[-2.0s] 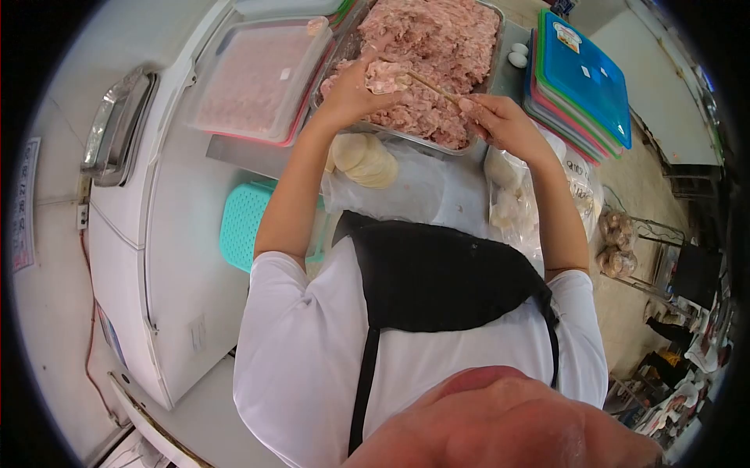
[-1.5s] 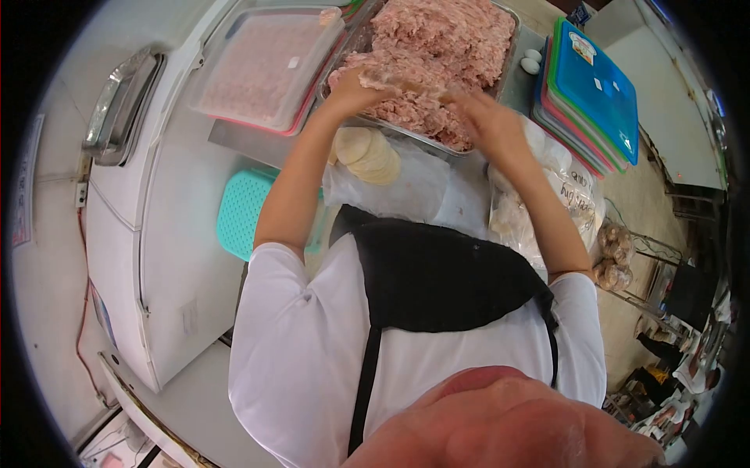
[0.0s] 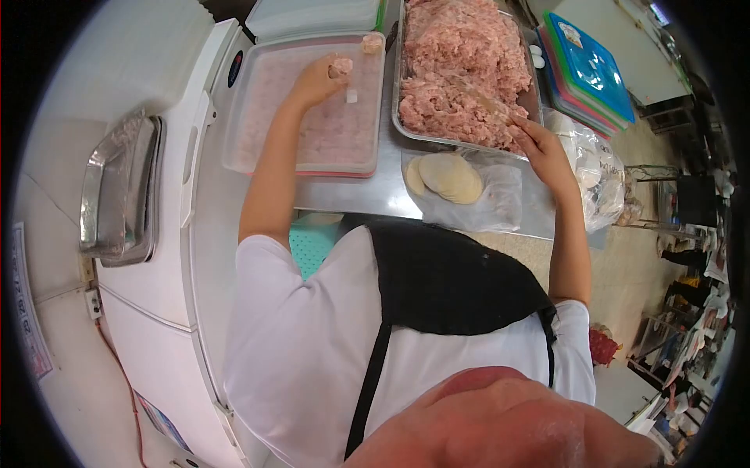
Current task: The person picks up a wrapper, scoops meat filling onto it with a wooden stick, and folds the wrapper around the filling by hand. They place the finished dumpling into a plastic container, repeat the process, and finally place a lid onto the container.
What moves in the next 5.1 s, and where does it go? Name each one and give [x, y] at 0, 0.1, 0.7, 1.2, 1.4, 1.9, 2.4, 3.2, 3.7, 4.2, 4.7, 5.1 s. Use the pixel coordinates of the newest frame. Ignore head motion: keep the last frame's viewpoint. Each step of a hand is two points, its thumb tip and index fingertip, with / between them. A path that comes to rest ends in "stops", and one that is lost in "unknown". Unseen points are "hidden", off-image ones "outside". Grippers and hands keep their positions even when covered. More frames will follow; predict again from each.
wooden filling stick: [486, 102] [501, 114] [533, 138] [539, 142] [540, 151] [509, 139] [505, 117] [481, 119] [477, 114] [543, 110] [517, 127] [511, 120]
round wrapper meat dumpling: [340, 67] [336, 55] [358, 42] stops
round wrapper meat dumpling: hidden hidden hidden hidden [445, 170] [436, 155] [424, 114] [413, 75] [443, 112] [479, 93] [487, 121] [463, 106]
left hand: [352, 80]/[343, 64] [343, 67]/[334, 48] [365, 43]/[349, 17] [448, 176]/[445, 163] [451, 179]/[442, 173] [420, 139]/[427, 135] [412, 105]/[418, 96] [368, 58]/[405, 50] [404, 94]/[438, 85] [478, 77]/[479, 70] [503, 133]/[503, 108] [488, 124]/[470, 98]
right hand: [516, 133]/[512, 119] [523, 141]/[520, 131] [543, 143]/[545, 137] [559, 149]/[564, 149] [559, 158]/[559, 159] [516, 129]/[523, 128] [505, 126]/[506, 133] [512, 126]/[517, 125] [507, 127]/[504, 125] [571, 125]/[562, 117] [550, 143]/[538, 133] [539, 134]/[535, 125]

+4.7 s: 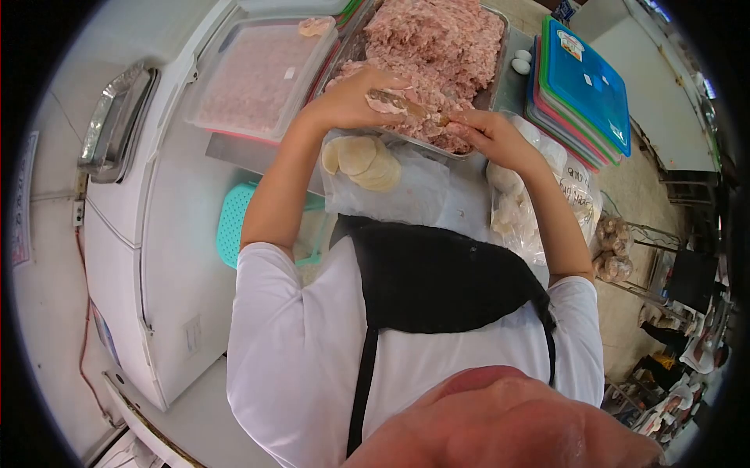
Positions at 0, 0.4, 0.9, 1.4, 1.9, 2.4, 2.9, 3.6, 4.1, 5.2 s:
wooden filling stick: [412, 108] [442, 111] [346, 78] [363, 72] [435, 110] [420, 84] [435, 129] [404, 126] [383, 78] [404, 101]
round wrapper meat dumpling: [386, 102] [379, 88] [320, 74] [283, 39] [296, 25] stops
round wrapper meat dumpling: hidden hidden hidden hidden hidden hidden [359, 154] [320, 114] [351, 57] [369, 87]
left hand: [394, 114]/[401, 87] [393, 106]/[389, 80] [326, 94]/[331, 62] [282, 51]/[283, 35] [299, 27]/[282, 4] [403, 121]/[413, 91] [363, 162]/[360, 150] [311, 101]/[320, 96] [312, 41]/[351, 36] [389, 111]/[394, 74]
right hand: [454, 130]/[447, 119] [472, 130]/[473, 121] [393, 98]/[393, 89] [384, 102]/[396, 94] [444, 135]/[449, 132] [452, 106]/[459, 112] [436, 124]/[448, 127] [399, 127]/[413, 130] [393, 102]/[398, 93] [445, 125]/[443, 119]

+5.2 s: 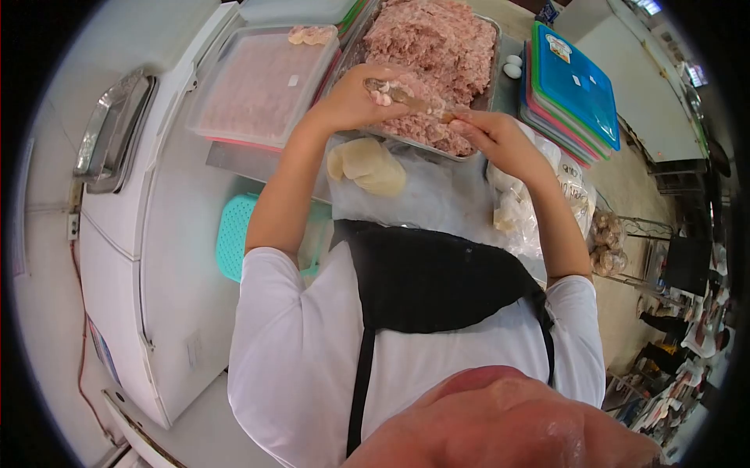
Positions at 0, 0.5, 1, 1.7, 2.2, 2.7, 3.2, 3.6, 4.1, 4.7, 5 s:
wooden filling stick: [417, 104] [447, 117] [385, 90] [368, 85] [435, 115] [477, 136] [473, 146] [457, 129] [419, 125] [394, 88] [401, 88]
round wrapper meat dumpling: [382, 91] [380, 98] [355, 83] [267, 58] [285, 33] stops
round wrapper meat dumpling: hidden hidden hidden hidden hidden hidden [368, 157] [352, 137] [322, 98] [367, 65] [374, 68]
left hand: [402, 114]/[405, 80] [391, 112]/[381, 85] [368, 107]/[372, 86] [273, 69]/[274, 51] [289, 35]/[277, 15] [355, 158]/[361, 146] [359, 155]/[358, 153] [342, 125]/[348, 116] [314, 88]/[326, 78] [326, 47]/[371, 47] [344, 44]/[378, 54]
right hand: [457, 126]/[452, 122] [476, 129]/[472, 122] [432, 114]/[427, 101] [383, 108]/[391, 99] [438, 130]/[446, 125] [506, 142]/[514, 148] [485, 149]/[494, 156] [462, 131]/[472, 140] [413, 123]/[426, 137] [426, 117]/[425, 105] [435, 115]/[432, 103]

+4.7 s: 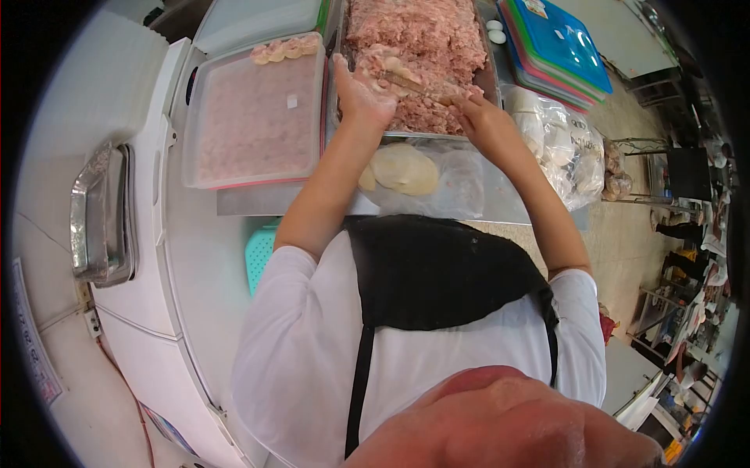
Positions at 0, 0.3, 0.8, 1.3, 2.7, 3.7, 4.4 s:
wooden filling stick: [417, 88] [430, 88] [473, 89] [470, 78] [403, 97] [495, 123] [472, 131]
round wrapper meat dumpling: [388, 70] [397, 72] [438, 81] [411, 87] [252, 89] [246, 59] [246, 59]
left hand: [330, 57]/[377, 48] [353, 51]/[391, 55] [460, 96]/[454, 55] [435, 100]/[413, 87] [265, 101]/[255, 84] [381, 128]/[384, 103] [387, 148]/[387, 149]
right hand: [459, 113]/[454, 100] [471, 110]/[463, 98] [506, 102]/[496, 107] [504, 95]/[493, 86] [430, 117]/[431, 101] [518, 122]/[523, 125] [477, 129]/[486, 132]

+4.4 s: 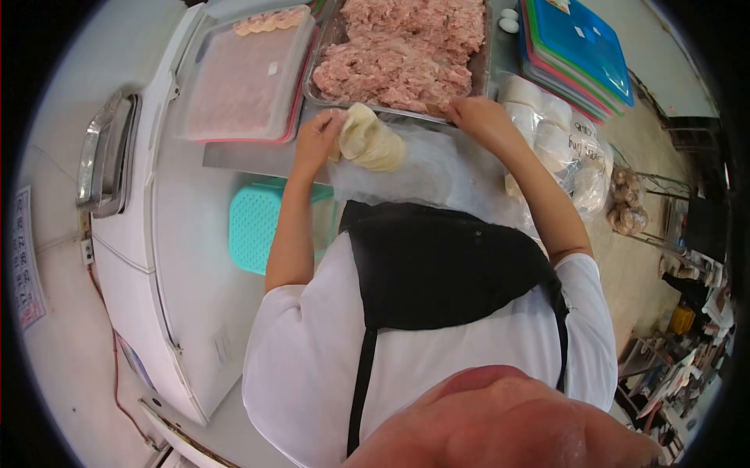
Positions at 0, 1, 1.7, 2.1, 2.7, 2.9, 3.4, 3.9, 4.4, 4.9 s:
wooden filling stick: [442, 110] [374, 57] [405, 54] [409, 82] [440, 66] [427, 74] [435, 74] [388, 67] [309, 63] [440, 104]
round wrapper meat dumpling: [357, 124] [321, 52] [332, 27] [366, 71] [376, 51] [386, 59] [384, 64] [341, 63] [255, 56] [223, 34]
left hand: [342, 117]/[346, 119] [282, 36]/[325, 27] [348, 40]/[346, 11] [378, 87]/[385, 50] [394, 76]/[365, 36] [406, 81]/[396, 40] [404, 75]/[386, 50] [361, 83]/[360, 49] [275, 70]/[275, 53] [231, 35]/[213, 22]
right hand: [446, 108]/[460, 114] [402, 81]/[406, 73] [429, 64]/[428, 69] [446, 96]/[440, 90] [483, 91]/[477, 85] [468, 94]/[457, 83] [467, 89]/[463, 82] [437, 91]/[434, 74] [341, 83]/[346, 69] [447, 138]/[445, 134]

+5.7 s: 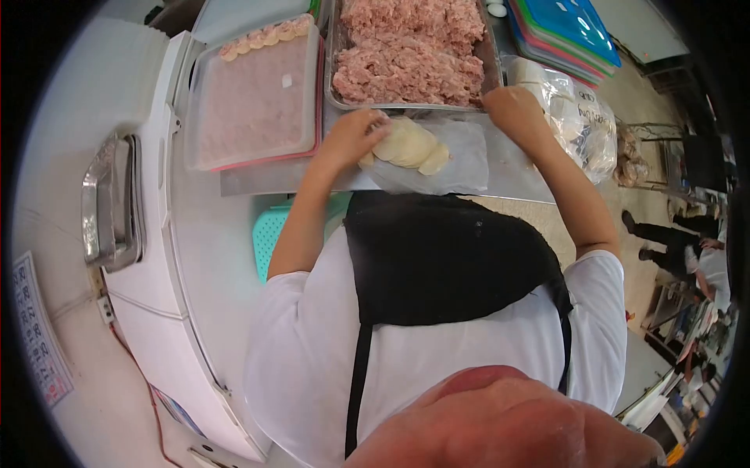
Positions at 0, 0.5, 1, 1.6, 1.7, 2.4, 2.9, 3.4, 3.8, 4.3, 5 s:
wooden filling stick: [477, 101] [484, 106] [456, 103] [396, 53] [399, 56] [435, 67] [420, 61] [444, 63] [454, 74] [420, 52] [380, 74]
round wrapper meat dumpling: hidden [414, 136] [374, 116] [365, 38] [356, 45] [364, 60] [375, 59] [413, 60] [388, 61] [377, 64] [223, 88]
left hand: [388, 136]/[383, 116] [419, 134]/[413, 126] [359, 111]/[359, 101] [310, 29]/[347, 15] [312, 34]/[348, 23] [336, 45]/[361, 39] [344, 32]/[376, 26] [439, 76]/[420, 48] [407, 70]/[388, 49] [401, 81]/[395, 57] [236, 95]/[229, 83]
right hand: [493, 104]/[500, 107] [498, 103]/[496, 102] [470, 102]/[480, 103] [418, 70]/[420, 76] [431, 76]/[434, 72] [468, 89]/[465, 80] [469, 73]/[463, 64] [496, 79]/[484, 74] [488, 76]/[484, 71] [485, 74]/[476, 60] [409, 92]/[411, 80]

